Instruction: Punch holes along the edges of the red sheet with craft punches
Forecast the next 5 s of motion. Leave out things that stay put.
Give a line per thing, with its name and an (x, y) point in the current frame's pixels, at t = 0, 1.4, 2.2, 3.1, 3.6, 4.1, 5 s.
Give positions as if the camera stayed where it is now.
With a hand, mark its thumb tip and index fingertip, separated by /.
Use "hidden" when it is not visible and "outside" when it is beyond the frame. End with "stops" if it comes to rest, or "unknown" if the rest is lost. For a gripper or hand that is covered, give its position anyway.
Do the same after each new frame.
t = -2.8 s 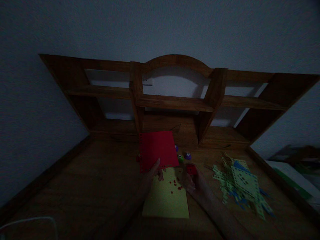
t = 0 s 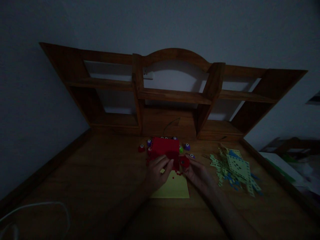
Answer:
red paper sheet: (165, 152) (165, 154) (127, 176) (128, 183) stops
red craft punch: (184, 162) (192, 164) stops
left hand: (173, 162)/(172, 169) (157, 154)/(149, 152) (107, 201)/(110, 185) (104, 196)/(109, 187) stops
right hand: (187, 160)/(184, 155) (202, 154)/(197, 151) (175, 202)/(169, 183) (175, 188)/(173, 172) (179, 190)/(178, 173) (190, 172)/(185, 163) (192, 171)/(188, 167)

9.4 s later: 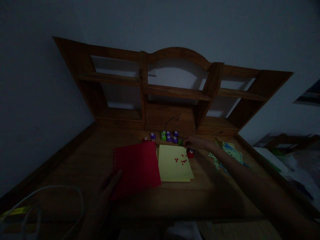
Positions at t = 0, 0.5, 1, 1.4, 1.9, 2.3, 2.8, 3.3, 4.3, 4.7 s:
yellow paper sheet: (174, 163) (174, 162) (181, 165) (189, 168) (197, 171) (200, 164) (204, 156) (174, 162) (172, 164) (172, 164)
left hand: (120, 174)/(120, 171) (121, 174)/(120, 171) (120, 175)/(120, 171) (120, 173)/(120, 171) (119, 175)/(119, 172) (120, 174)/(121, 171) (120, 173)/(120, 171) (117, 180)/(118, 172) (115, 184)/(118, 172) (116, 185)/(118, 172)
right hand: (188, 147)/(185, 149) (186, 147)/(185, 148) (191, 147)/(190, 146) (195, 148)/(192, 146) (199, 148)/(197, 146) unknown

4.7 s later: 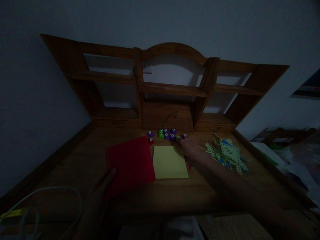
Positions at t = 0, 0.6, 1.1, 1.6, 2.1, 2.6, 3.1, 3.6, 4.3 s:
right hand: (178, 144)/(180, 145) (182, 144)/(183, 144) (189, 177)/(191, 174) (189, 177)/(190, 175) (188, 175)/(186, 176) (188, 174)/(187, 178) (190, 176)/(179, 172) (188, 176)/(181, 175) (188, 175)/(184, 177)

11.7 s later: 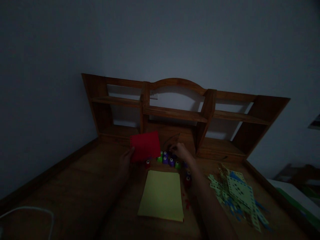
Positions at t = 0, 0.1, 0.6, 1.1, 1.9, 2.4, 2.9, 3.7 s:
red paper sheet: (146, 146) (148, 148) (153, 154) (162, 151) (165, 162) (166, 160) stops
left hand: (136, 148)/(137, 149) (137, 148)/(138, 149) (142, 150)/(143, 154) (141, 149)/(147, 156) (146, 155)/(148, 160) (146, 156)/(149, 155) stops
right hand: (172, 150)/(169, 151) (172, 149)/(170, 150) (164, 148)/(168, 150) (173, 143)/(177, 142) (174, 149)/(177, 147) (174, 148)/(178, 147) stops

